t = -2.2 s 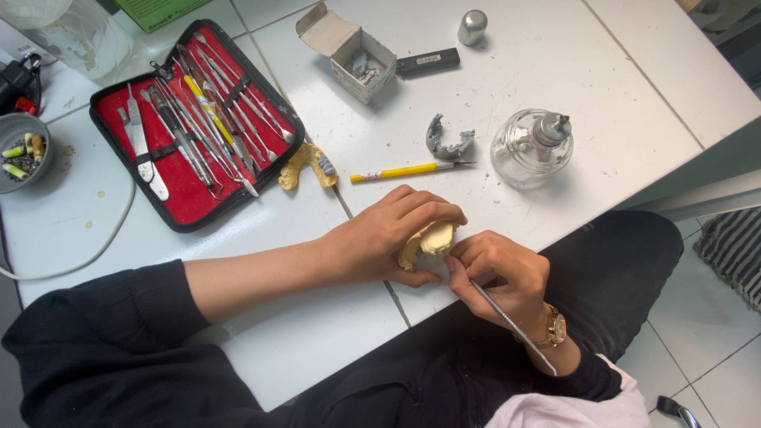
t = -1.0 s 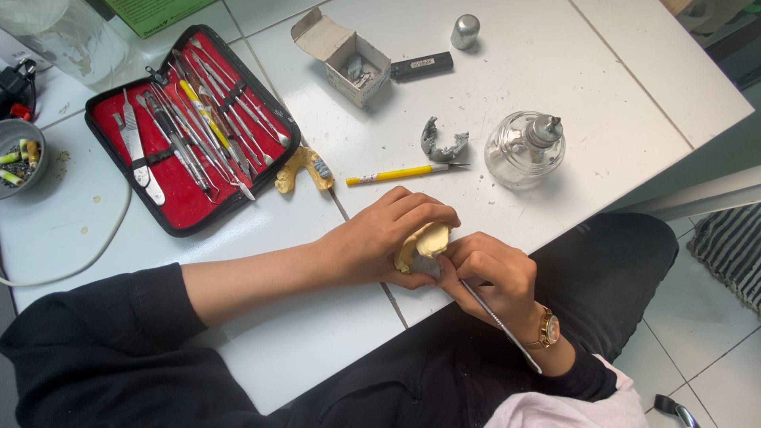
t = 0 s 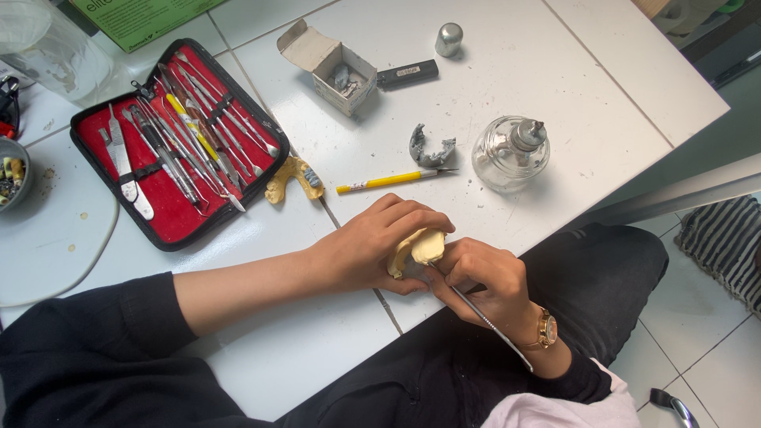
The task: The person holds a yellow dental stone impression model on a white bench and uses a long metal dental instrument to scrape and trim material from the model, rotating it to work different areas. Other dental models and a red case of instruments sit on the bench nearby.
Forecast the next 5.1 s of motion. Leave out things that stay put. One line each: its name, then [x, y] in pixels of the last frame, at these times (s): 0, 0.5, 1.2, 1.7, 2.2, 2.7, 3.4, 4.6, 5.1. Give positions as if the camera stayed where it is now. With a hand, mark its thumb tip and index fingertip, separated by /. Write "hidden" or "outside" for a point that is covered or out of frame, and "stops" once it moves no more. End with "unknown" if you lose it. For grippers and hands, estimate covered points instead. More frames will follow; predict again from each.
left hand: [417, 289]/[447, 228] [419, 289]/[445, 228] [412, 293]/[442, 230] [412, 292]/[442, 229] [414, 293]/[443, 229] [417, 288]/[433, 220] [418, 291]/[434, 223] [418, 290]/[454, 227] [426, 286]/[457, 223]
right hand: [426, 271]/[457, 283] [426, 269]/[459, 283] [421, 270]/[451, 285] [423, 270]/[454, 284] [423, 263]/[454, 284] [442, 259]/[464, 282] [432, 269]/[458, 287] [429, 261]/[455, 278] [437, 257]/[461, 276]

